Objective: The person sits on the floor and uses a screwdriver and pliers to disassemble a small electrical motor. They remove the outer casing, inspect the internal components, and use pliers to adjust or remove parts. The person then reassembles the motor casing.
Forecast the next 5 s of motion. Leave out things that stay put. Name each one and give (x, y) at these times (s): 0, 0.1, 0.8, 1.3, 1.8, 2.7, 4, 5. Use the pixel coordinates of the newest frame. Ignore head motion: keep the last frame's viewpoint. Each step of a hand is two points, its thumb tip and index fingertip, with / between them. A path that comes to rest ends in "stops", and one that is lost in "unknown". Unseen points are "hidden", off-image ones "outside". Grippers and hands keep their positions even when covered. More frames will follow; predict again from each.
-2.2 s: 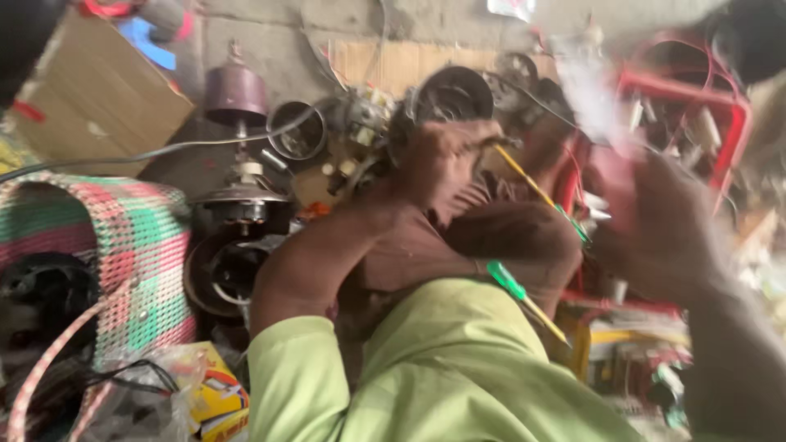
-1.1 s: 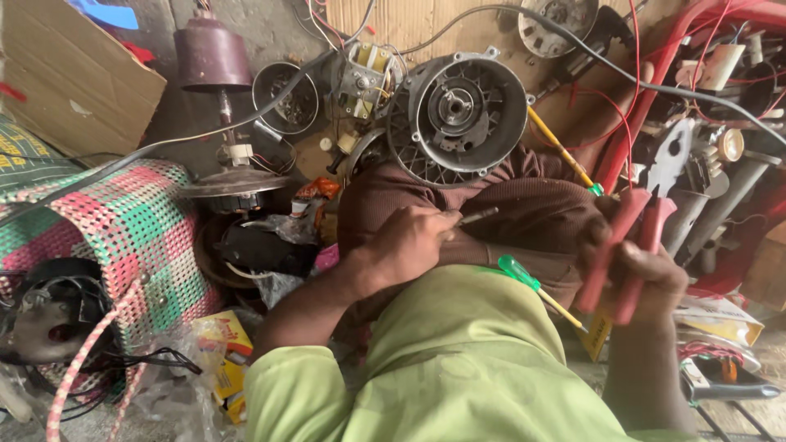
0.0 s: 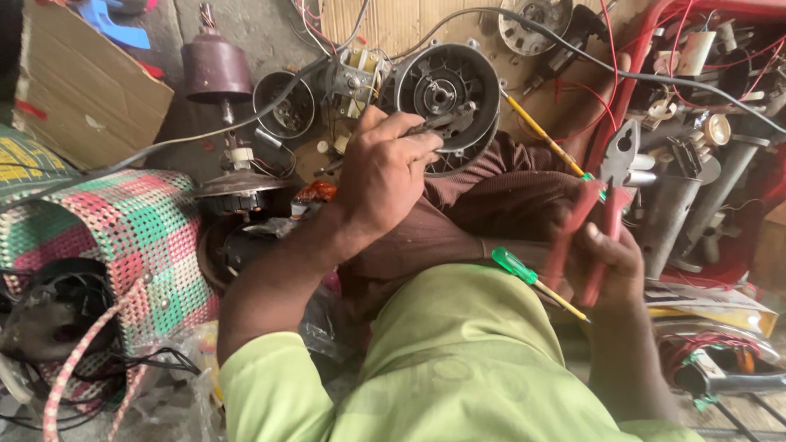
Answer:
red-handled pliers: (607, 193) (605, 197) (580, 199) (580, 200) (580, 199) stops
steel rod: (424, 126) (405, 128) (317, 159) (381, 107) (408, 141) (345, 83) (472, 126) (491, 136)
grey metal motor housing: (446, 97) (442, 98) (361, 89) (429, 96) (439, 107) stops
left hand: (434, 156)/(443, 137) (426, 145)/(433, 133) (285, 102)/(293, 108) (425, 126)/(423, 127) (456, 156)/(447, 144) (400, 116)/(350, 59) (457, 128)/(477, 107) (454, 143)/(491, 114)
right hand: (599, 238)/(581, 201) (588, 232)/(576, 200) (575, 218)/(556, 197) (571, 221)/(556, 200) (571, 220)/(555, 200) (574, 225)/(560, 202) stops

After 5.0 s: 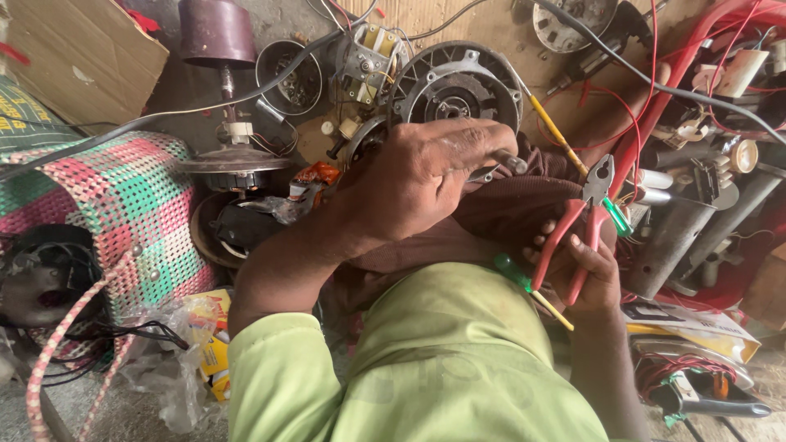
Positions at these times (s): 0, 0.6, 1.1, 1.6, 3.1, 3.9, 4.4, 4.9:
red-handled pliers: (587, 209) (616, 202) (566, 204) (659, 194) (686, 156) (608, 133) outside outside
steel rod: (506, 160) (507, 165) (470, 154) (426, 141) (501, 98) (511, 102) (524, 87) (531, 80)
left hand: (465, 159)/(509, 138) (464, 158)/(510, 145) (469, 158)/(508, 155) (436, 136)/(450, 133) (482, 107)/(505, 79) (507, 103)/(532, 80) (502, 103)/(525, 66) (492, 96)/(530, 66)
right hand: (576, 244)/(565, 214) (598, 279)/(655, 188) (592, 262)/(577, 202) (602, 254)/(678, 177) (627, 235)/(698, 137) (652, 207)/(676, 135) (749, 235)/outside (737, 232)/(766, 202)

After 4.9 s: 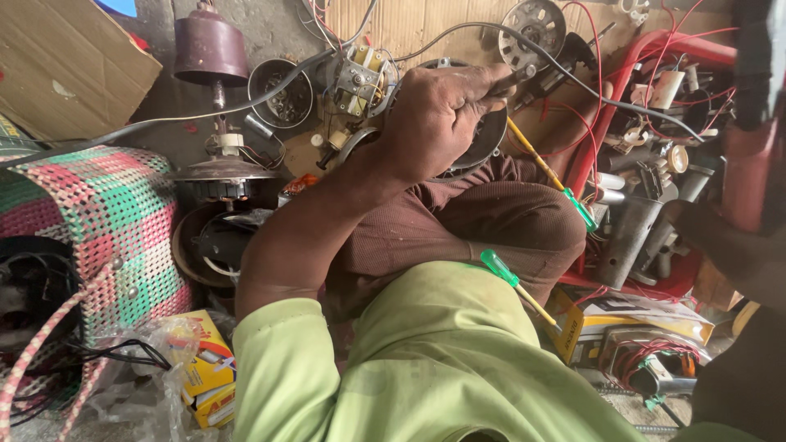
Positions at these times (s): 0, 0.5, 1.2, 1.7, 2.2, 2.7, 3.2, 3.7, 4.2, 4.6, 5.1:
red-handled pliers: (752, 135) (587, 111) (750, 179) (736, 167) (687, 155) (665, 163) (664, 161) (606, 120) (763, 187) (734, 162) (705, 153)
steel rod: (513, 79) (503, 98) (511, 91) (492, 92) (485, 97) (493, 101) (501, 101) (509, 110) (510, 106) (478, 98) (461, 101)
left hand: (480, 94)/(512, 65) (494, 102)/(511, 85) (485, 99)/(513, 71) (466, 104)/(492, 76) (488, 110)/(497, 78) (490, 108)/(507, 80) (495, 111)/(510, 84) (492, 110)/(525, 95) (511, 105)/(531, 78) (475, 107)/(488, 78) (464, 106)/(473, 86)
right hand: (680, 212)/(698, 186) (605, 163)/(625, 87) (686, 239)/(685, 164) (714, 212)/(701, 159) (678, 208)/(655, 164) (652, 207)/(635, 178) (644, 219)/(629, 167) (602, 198)/(638, 114) (652, 227)/(676, 169) (700, 217)/(674, 157) (700, 214)/(662, 174)

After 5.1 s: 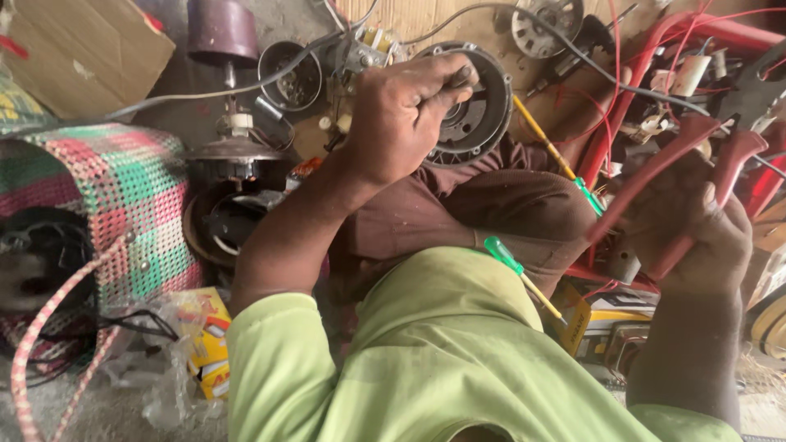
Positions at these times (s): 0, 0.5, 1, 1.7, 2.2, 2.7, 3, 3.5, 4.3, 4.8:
red-handled pliers: (721, 138) (711, 129) (588, 60) (753, 125) (738, 138) (629, 173) (602, 176) (616, 173) (601, 180) (596, 181)
steel rod: (462, 80) (469, 82) (476, 79) (437, 63) (392, 74) (404, 72) (439, 133) (423, 125) (454, 104) (464, 83)
left hand: (465, 85)/(473, 63) (464, 84)/(478, 61) (463, 87)/(481, 69) (453, 69)/(457, 66) (425, 83)/(412, 87) (418, 103)/(411, 73) (452, 153)/(441, 123) (440, 149)/(437, 109) (465, 99)/(483, 80) (475, 86)/(480, 69)
right hand: (711, 202)/(674, 161) (663, 201)/(653, 161) (574, 154)/(595, 55) (686, 211)/(675, 146) (706, 210)/(669, 158) (617, 220)/(591, 192) (597, 225)/(570, 183) (606, 225)/(591, 180) (585, 225)/(573, 197) (583, 219)/(567, 202)

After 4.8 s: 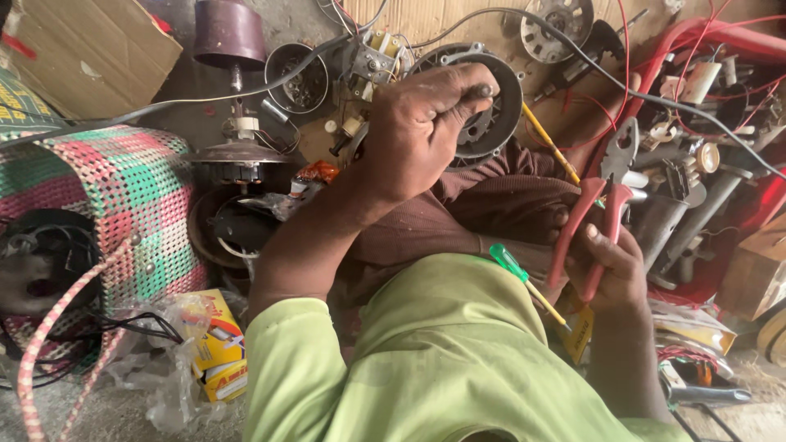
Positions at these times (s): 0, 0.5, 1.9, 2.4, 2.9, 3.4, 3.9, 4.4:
red-handled pliers: (605, 190) (614, 188) outside (621, 151) (566, 184) (614, 196) hidden hidden
steel rod: (476, 93) (481, 90) (474, 90) (405, 108) (523, 211) (565, 191) hidden hidden
left hand: (487, 97)/(493, 80) (486, 95)/(495, 76) (472, 97)/(488, 83) (406, 101)/(409, 82) (532, 212)/(530, 199) (495, 229)/(504, 203) (263, 240)/(237, 218) (210, 309)/(205, 303)
right hand: (592, 228)/(575, 211) (601, 229)/(582, 212) (666, 213)/(768, 82) (566, 215)/(574, 197) (523, 243)/(529, 196) (547, 246)/(547, 233) (625, 240)/(629, 244) (633, 242)/(639, 234)

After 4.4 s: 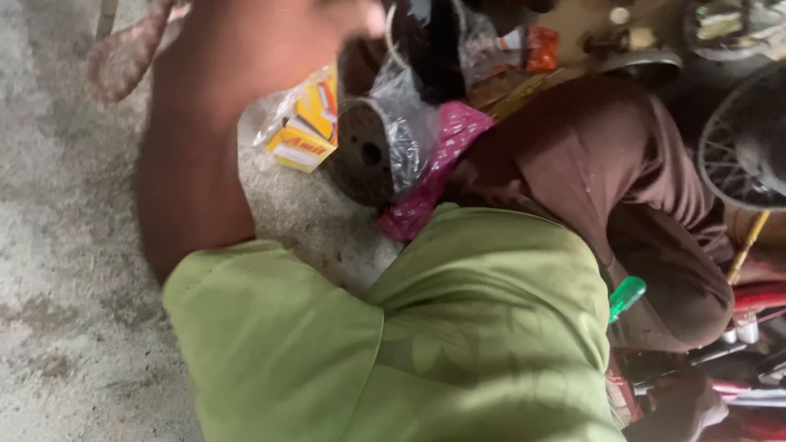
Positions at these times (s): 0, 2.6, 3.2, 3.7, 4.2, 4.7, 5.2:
red-handled pliers: hidden (681, 343) (690, 351) (699, 359) stops
grey metal motor housing: outside outside outside outside (645, 13) (753, 103) outside
pink patterned plastic bag: (438, 166) (467, 59) outside outside hidden hidden hidden
left hand: (367, 65)/(362, 53) outside outside outside outside (763, 107)/outside (673, 237)/outside
right hand: (654, 368)/(664, 366) (647, 342)/(654, 345) outside outside outside (702, 383)/(716, 378) (626, 335)/(629, 339)

